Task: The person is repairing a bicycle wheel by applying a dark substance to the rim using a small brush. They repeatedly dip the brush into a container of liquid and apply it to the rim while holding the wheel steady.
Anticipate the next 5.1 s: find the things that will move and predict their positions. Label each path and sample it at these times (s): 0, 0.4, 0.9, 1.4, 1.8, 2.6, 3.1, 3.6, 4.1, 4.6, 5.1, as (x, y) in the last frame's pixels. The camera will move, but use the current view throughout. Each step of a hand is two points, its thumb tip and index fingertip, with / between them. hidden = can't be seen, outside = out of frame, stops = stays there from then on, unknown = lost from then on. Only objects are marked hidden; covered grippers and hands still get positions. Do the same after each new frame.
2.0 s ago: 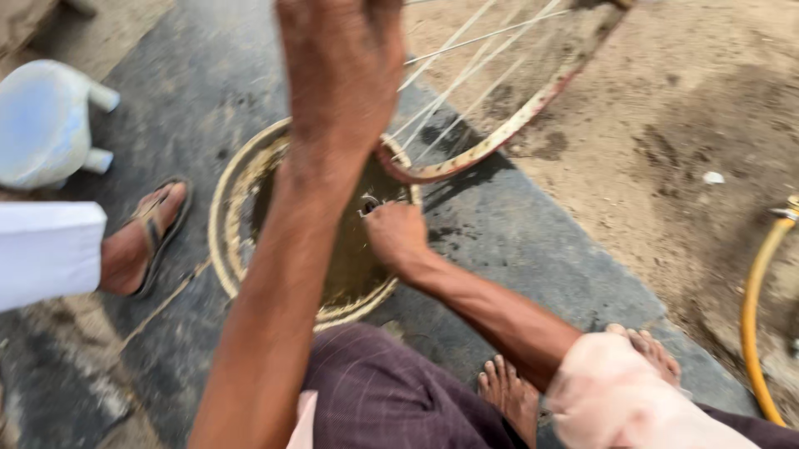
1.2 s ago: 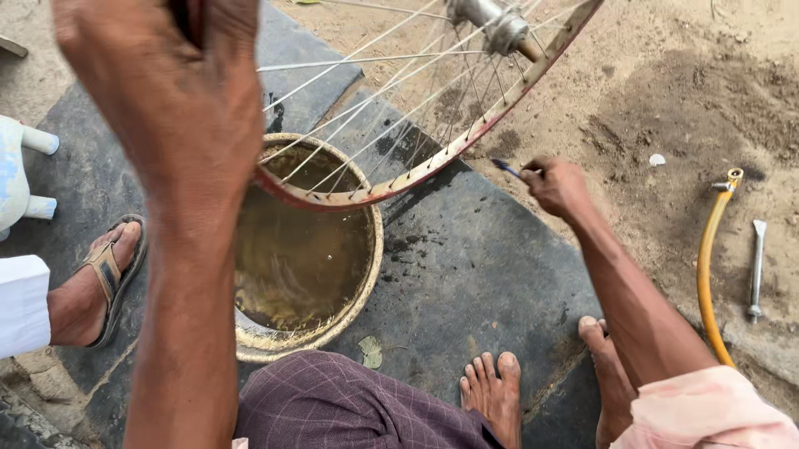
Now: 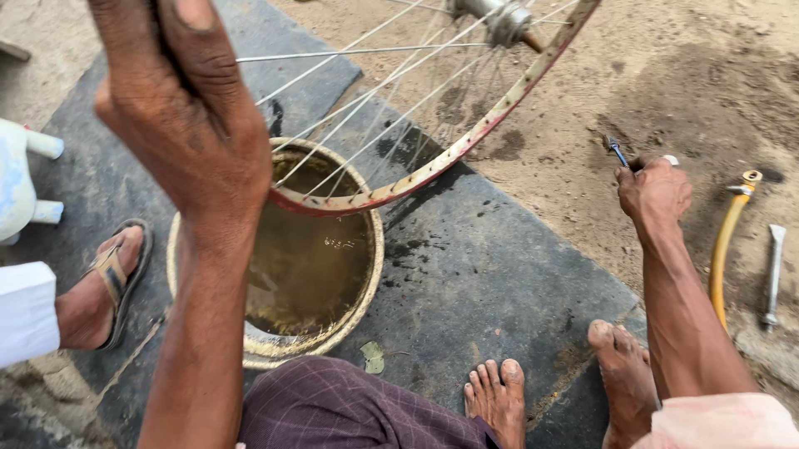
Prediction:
red-rimmed spoked bicycle wheel: (399, 75) (395, 69) (381, 34) (409, 6) (418, 2) (429, 17) (421, 14) (407, 6) (406, 15) (411, 23) (414, 30)
small blue brush: (621, 157) (547, 181) (450, 212) (464, 226) (485, 215) (477, 220) (483, 220) (486, 210) (491, 212) (483, 214) (483, 226)
left hand: (189, 48)/outside (181, 29)/outside (187, 32)/outside outside outside outside outside outside outside outside outside
right hand: (618, 173)/(626, 171) (453, 193)/(437, 180) (439, 189)/(425, 171) (443, 177)/(435, 163) (449, 186)/(442, 168) (436, 179)/(424, 158) (445, 187)/(428, 169) (445, 179)/(424, 163) (441, 178)/(421, 164) (456, 190)/(443, 178) (450, 184)/(437, 165)

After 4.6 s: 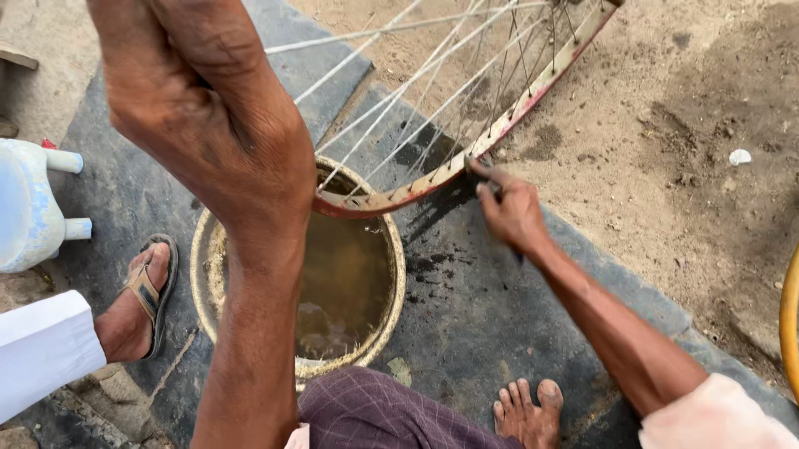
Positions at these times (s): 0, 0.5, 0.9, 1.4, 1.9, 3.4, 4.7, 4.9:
red-rimmed spoked bicycle wheel: (424, 69) (428, 71) (434, 70) (457, 52) (437, 64) (428, 41) outside (452, 16)
small blue brush: (506, 224) (506, 238) (476, 262) (468, 272) (529, 223) (473, 260) (476, 240) (523, 262)
left hand: (203, 18)/outside (208, 4)/(229, 38) (222, 22)/(236, 10) (224, 57)/outside (208, 55)/outside (229, 83)/outside (222, 52)/outside (242, 74)/(183, 8)
right hand: (476, 199)/(461, 185) (469, 193)/(455, 172) (453, 189)/(444, 169) (459, 183)/(447, 154) (480, 181)/(466, 166) (474, 173)/(468, 157) (458, 179)/(450, 162) (490, 188)/(482, 167)

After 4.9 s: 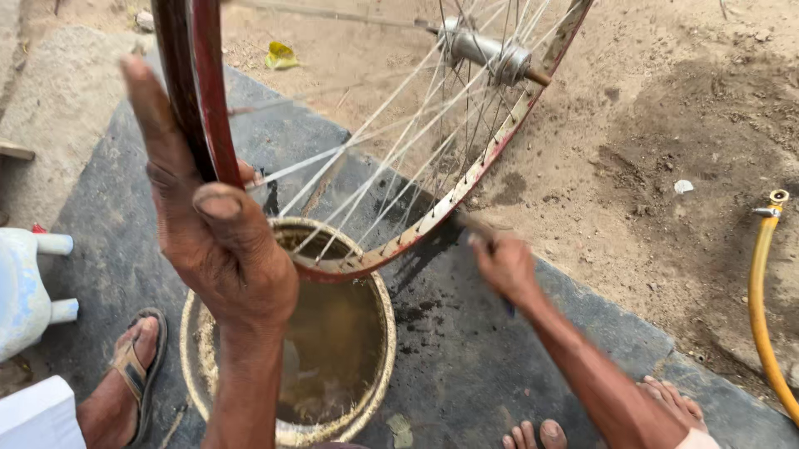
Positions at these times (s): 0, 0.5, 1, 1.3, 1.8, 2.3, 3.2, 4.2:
red-rimmed spoked bicycle wheel: (399, 110) (405, 125) (396, 143) (391, 145) (381, 145) (377, 160) (379, 156) (390, 141)
small blue brush: (504, 299) (487, 284) (485, 275) (486, 267) (491, 264) (492, 269) (512, 283) (491, 278)
left hand: (217, 177)/(164, 122) (223, 162)/(171, 77) (198, 145)/(157, 76) (191, 146)/(148, 85) (200, 173)/(164, 101) (184, 137)/(201, 108) (190, 142)/(181, 97) (199, 148)/(168, 84)
right hand: (466, 231)/(456, 211) (447, 243)/(434, 225) (439, 236)/(428, 220) (447, 232)/(432, 219) (448, 229)/(433, 215) (447, 233)/(433, 219) (450, 235)/(433, 222) (460, 213)/(447, 199)

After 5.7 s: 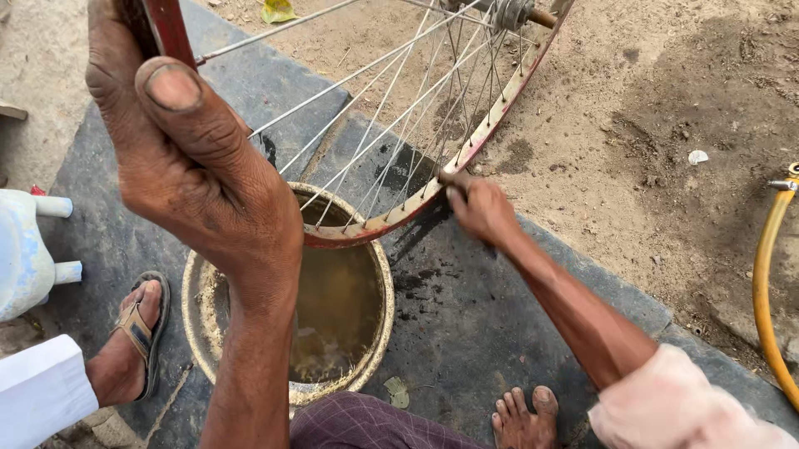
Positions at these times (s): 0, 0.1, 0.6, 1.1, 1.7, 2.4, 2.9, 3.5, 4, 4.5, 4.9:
red-rimmed spoked bicycle wheel: (381, 87) (381, 81) (385, 76) (381, 63) (358, 60) (374, 80) (360, 96) (367, 88) (369, 99) (386, 109) (380, 109)
small blue brush: (487, 246) (496, 250) (449, 277) (445, 262) (459, 270) (517, 256) (486, 255) (502, 257) (508, 244) (444, 354) (381, 308)
left hand: (191, 136)/(132, 52) (190, 134)/(124, 49) (174, 126)/(119, 49) (184, 145)/(123, 77) (176, 170)/(115, 96) (177, 135)/(114, 48) (142, 141)/(98, 59) (160, 143)/(107, 66) (178, 129)/(138, 63) (195, 121)/(149, 62) (186, 137)/(131, 60)
right hand: (457, 190)/(446, 174) (457, 189)/(445, 173) (436, 190)/(428, 174) (438, 187)/(438, 162) (444, 191)/(439, 168) (477, 210)/(460, 193) (449, 204)/(438, 190) (449, 197)/(438, 184) (447, 178)/(432, 168) (390, 282)/(380, 264) (395, 312)/(372, 297)

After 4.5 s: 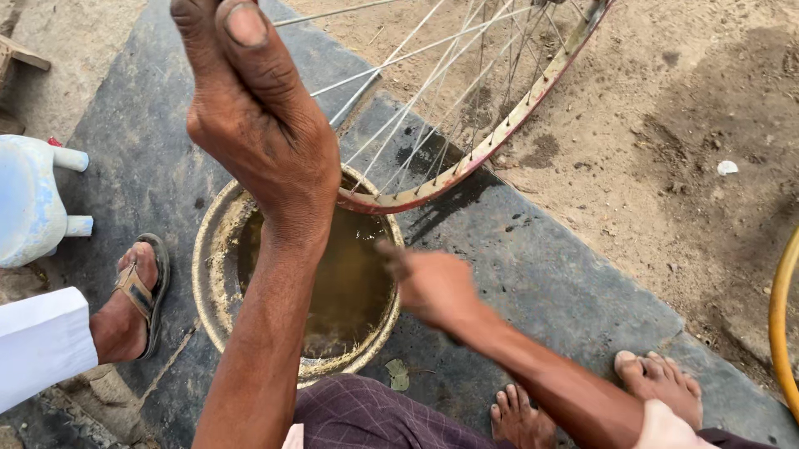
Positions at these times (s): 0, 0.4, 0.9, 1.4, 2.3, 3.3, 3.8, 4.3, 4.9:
red-rimmed spoked bicycle wheel: (431, 69) (426, 67) (427, 82) (432, 68) (424, 62) (438, 53) (422, 51) (422, 54) (425, 42)
small blue brush: (449, 334) (391, 284) (545, 199) (502, 164) (520, 245) (534, 217) (518, 227) (514, 215) (530, 224)
left hand: (248, 58)/outside (239, 72)/outside (252, 59)/outside (257, 65)/outside (259, 60)/outside (249, 59)/outside (237, 58)/outside (228, 39)/outside (251, 61)/outside
right hand: (402, 259)/(394, 241) (404, 289)/(383, 273) (540, 200)/(528, 183) (494, 157)/(484, 146) (495, 165)/(484, 158) (503, 157)/(492, 145) (496, 175)/(486, 161) (487, 184)/(479, 166) (479, 167)/(463, 157)

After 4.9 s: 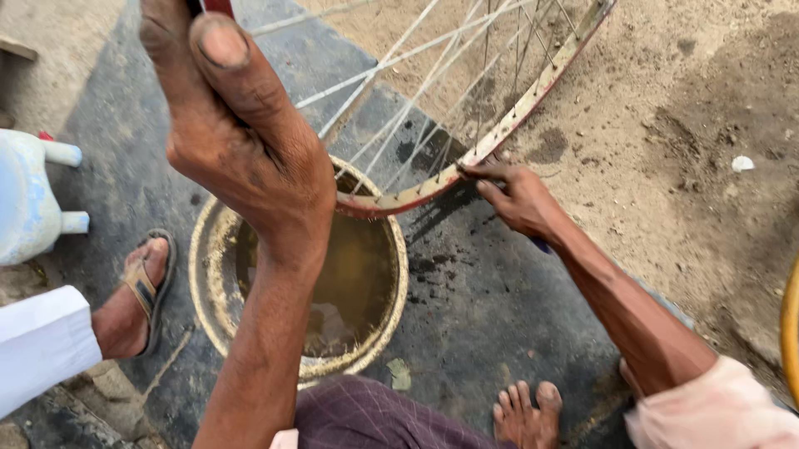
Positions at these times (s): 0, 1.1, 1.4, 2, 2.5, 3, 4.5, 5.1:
red-rimmed spoked bicycle wheel: (422, 72) (429, 72) (438, 47) (433, 44) (434, 44) (428, 51) (438, 44) (453, 52)
small blue brush: (533, 238) (479, 273) (482, 266) (516, 252) (513, 233) hidden (480, 263) (455, 322)
left hand: (236, 97)/(188, 17) (242, 108)/(184, 23) (246, 111)/(193, 21) (248, 115)/(194, 28) (252, 116)/(194, 37) (250, 119)/(190, 44) (259, 116)/(195, 41) (280, 130)/(218, 46)
right hand: (480, 180)/(465, 168) (480, 180)/(471, 159) (477, 186)/(471, 160) (494, 188)/(484, 173) (497, 175)/(492, 150) (497, 161)/(496, 129) (481, 185)/(475, 150) (446, 254)/(434, 233)

